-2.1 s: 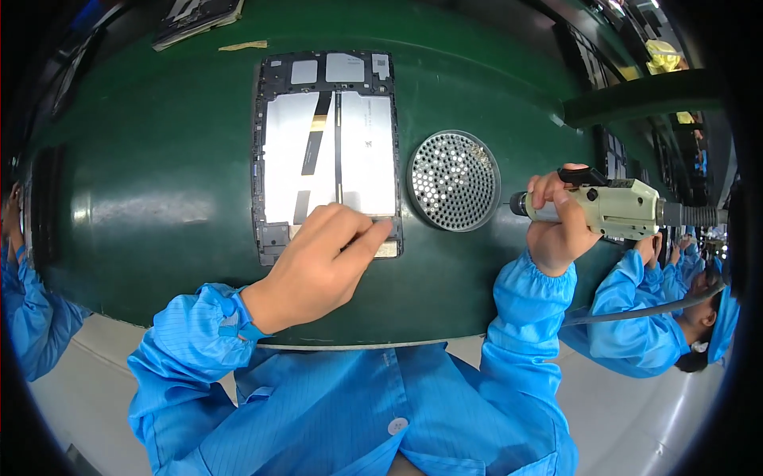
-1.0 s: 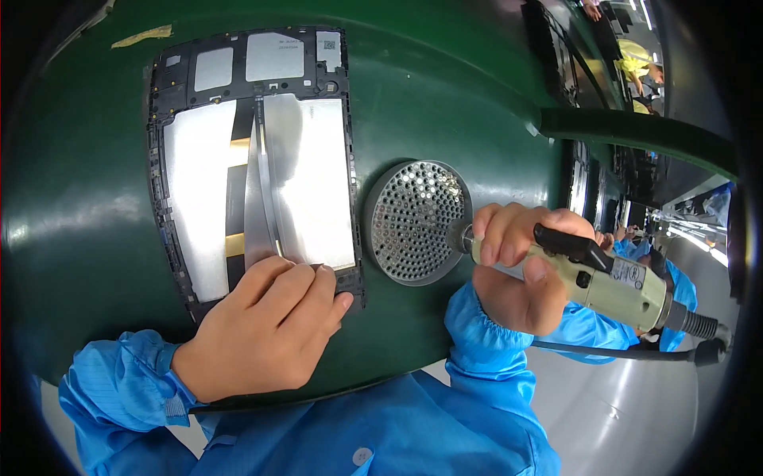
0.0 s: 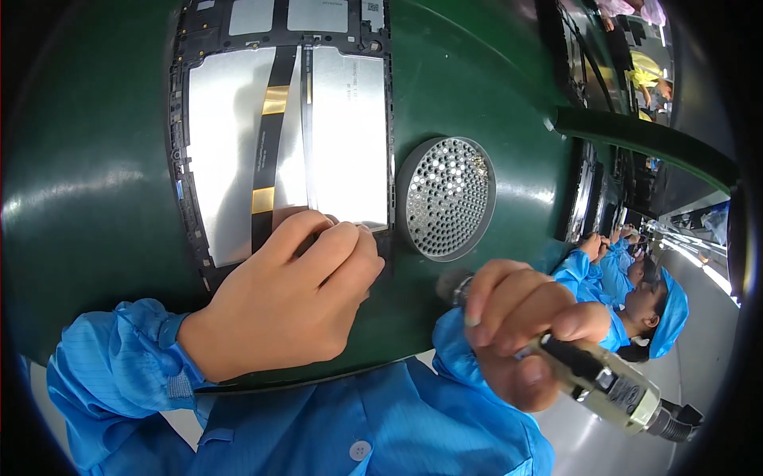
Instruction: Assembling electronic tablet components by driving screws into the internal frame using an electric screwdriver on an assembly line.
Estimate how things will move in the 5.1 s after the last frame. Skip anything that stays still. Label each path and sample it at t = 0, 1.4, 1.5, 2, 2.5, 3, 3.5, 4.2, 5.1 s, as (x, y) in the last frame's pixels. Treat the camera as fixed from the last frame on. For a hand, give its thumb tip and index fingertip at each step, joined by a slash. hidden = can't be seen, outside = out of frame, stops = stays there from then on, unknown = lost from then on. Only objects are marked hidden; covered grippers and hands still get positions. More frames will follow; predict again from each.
pale green electric screwdriver: (578, 363) (608, 250) (607, 251) (605, 252) (603, 249) (604, 244) (606, 373) (507, 417) (612, 270)
left hand: (347, 292)/(369, 261) (349, 288)/(368, 263) (348, 290)/(368, 265) (351, 286)/(370, 261) (334, 289)/(354, 269) (312, 294)/(332, 281) (311, 301)/(328, 278) (327, 298)/(336, 278) (325, 297)/(342, 277)
right hand: (516, 365)/(577, 320) (572, 235)/(592, 186) (569, 236)/(587, 185) (563, 235)/(584, 188) (557, 231)/(582, 187) (556, 222)/(576, 181) (573, 367)/(635, 305) (433, 399)/(470, 352) (590, 252)/(605, 216)

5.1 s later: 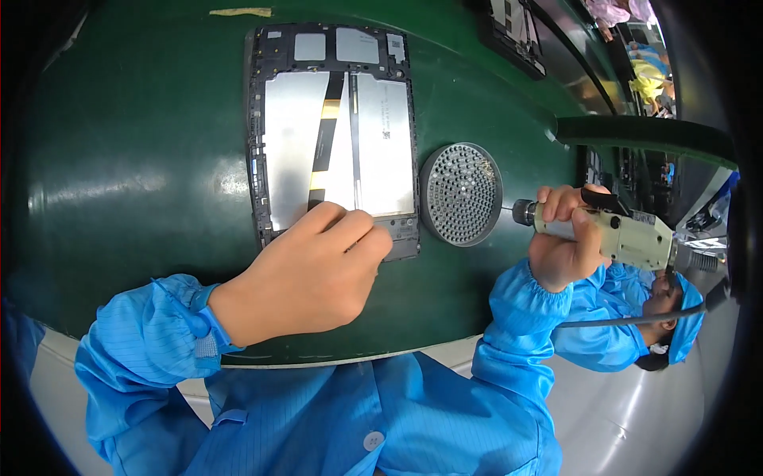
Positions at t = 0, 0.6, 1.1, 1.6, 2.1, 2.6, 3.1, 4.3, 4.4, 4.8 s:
pale green electric screwdriver: (608, 232) (594, 238) (593, 237) (592, 238) (596, 232) (593, 219) (564, 198) (589, 206) (590, 206) (601, 213)
black and silver tablet frame: (335, 140) (329, 139) (332, 139) (352, 145) (341, 48) outside stops
black and silver tablet frame: (515, 30) (515, 30) (515, 30) (515, 30) (515, 30) outside outside (323, 146) (322, 144) (320, 140)
left hand: (357, 273)/(372, 253) (354, 274)/(361, 260) (359, 275)/(367, 251) (351, 269)/(361, 251) (283, 168)/(292, 126) (435, 35)/outside outside (358, 263)/(382, 232) (357, 264)/(381, 231) (357, 275)/(381, 242)
right hand: (585, 219)/(593, 186) (568, 222)/(579, 194) (566, 223)/(577, 192) (566, 226)/(577, 194) (563, 217)/(579, 182) (558, 215)/(574, 177) (538, 198)/(558, 164) unknown

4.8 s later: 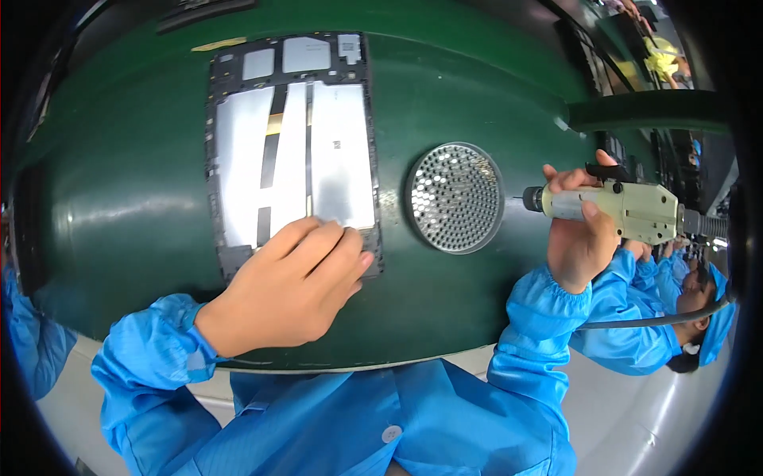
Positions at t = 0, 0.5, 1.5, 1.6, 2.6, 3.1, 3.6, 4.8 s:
pale green electric screwdriver: (620, 208) (601, 201) (608, 296) (596, 305) (510, 307) (606, 193) (597, 179) (468, 336)
left hand: (341, 289)/(361, 255) (363, 278)/(362, 251) (375, 277)/(390, 251) (376, 277)/(390, 251) (377, 275)/(382, 254) (373, 277)/(387, 253) (373, 276)/(387, 252) (350, 291)/(357, 274)
right hand: (592, 203)/(597, 149) (562, 194)/(574, 146) (579, 301)/(614, 234) (558, 320)/(600, 255) (446, 318)/(478, 260) (570, 178)/(577, 134) (551, 165)/(556, 118) (410, 341)/(441, 275)

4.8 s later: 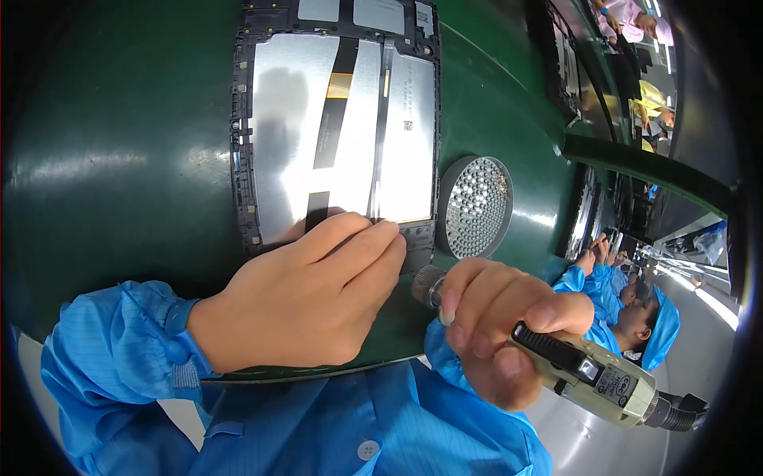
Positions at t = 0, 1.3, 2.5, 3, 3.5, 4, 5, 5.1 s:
pale green electric screwdriver: (572, 363) (603, 279) (595, 282) (595, 284) (600, 281) (592, 271) (556, 237) (573, 251)
black and silver tablet frame: (340, 125) (346, 121) (344, 124) (344, 128) (335, 125) outside outside outside
black and silver tablet frame: (563, 71) (563, 71) (563, 71) (563, 71) (563, 71) (563, 71) (474, 16) (395, 105)
left hand: (367, 292)/(376, 274) (364, 276)/(390, 258) (344, 278)/(370, 267) (354, 305)/(383, 271) (363, 290)/(381, 258) outside (321, 51)/(415, 6) (263, 217)/(303, 160)
right hand: (510, 367)/(549, 315) (581, 262)/(596, 230) (571, 268)/(589, 237) (573, 268)/(590, 238) (572, 263)/(590, 235) (564, 249)/(581, 230) (535, 220)/(555, 211) (554, 224)/(573, 218)

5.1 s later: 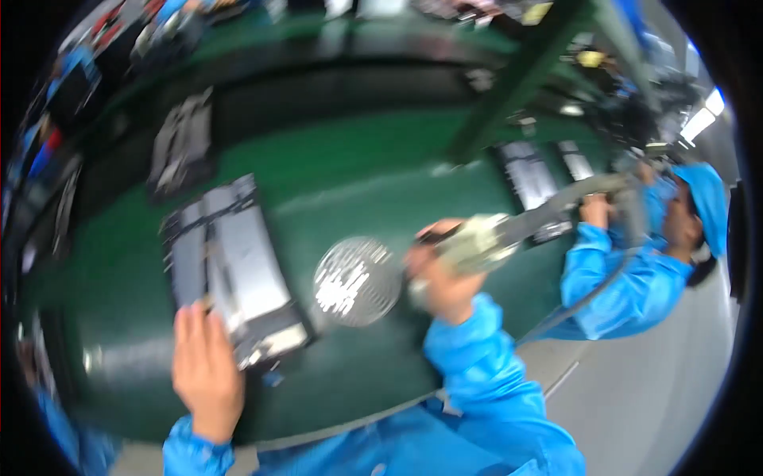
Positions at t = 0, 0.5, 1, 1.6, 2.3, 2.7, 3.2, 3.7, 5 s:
pale green electric screwdriver: (471, 250) (478, 243) (480, 246) (483, 251) (386, 270) (382, 271) (332, 332) (309, 330) (379, 286)
black and silver tablet frame: (232, 274) (236, 298) (245, 287) stops
left hand: (215, 342)/(211, 314) (293, 379)/(298, 358) (292, 351)/(290, 330) (302, 370)/(302, 354) (304, 361)/(313, 343) stops

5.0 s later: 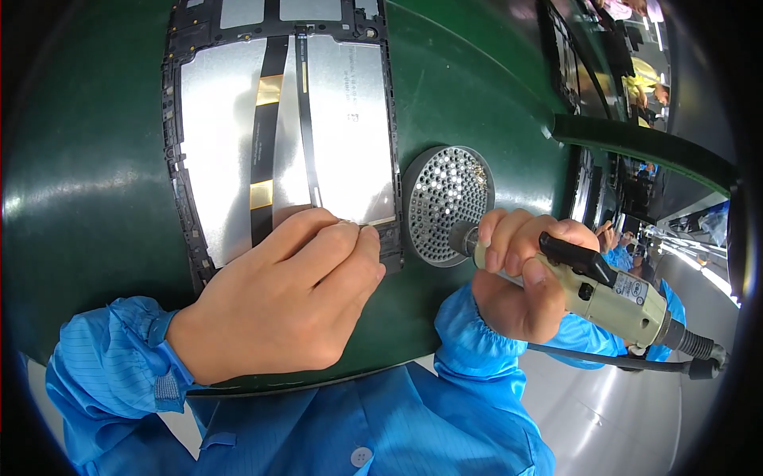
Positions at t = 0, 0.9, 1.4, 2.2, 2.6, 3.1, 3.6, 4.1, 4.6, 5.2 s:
pale green electric screwdriver: (587, 289) (539, 410) (518, 419) (610, 292) (604, 288) stops
left hand: (344, 287)/(365, 266) (339, 279)/(351, 231) (334, 281)/(343, 231) (328, 282)/(341, 274) (309, 273)/(328, 271) (305, 316)/(331, 285) (329, 298)/(341, 268) (334, 294)/(339, 268) (307, 287)/(329, 275) (308, 295)/(327, 260)
right hand: (534, 270)/(574, 225) (457, 411)/(521, 357) (430, 397)/(491, 343) (579, 274)/(604, 230) (571, 274)/(596, 230) (571, 274)/(595, 232) (567, 275)/(591, 233) (568, 271)/(591, 230) (567, 271)/(592, 231) (571, 266)/(594, 231)

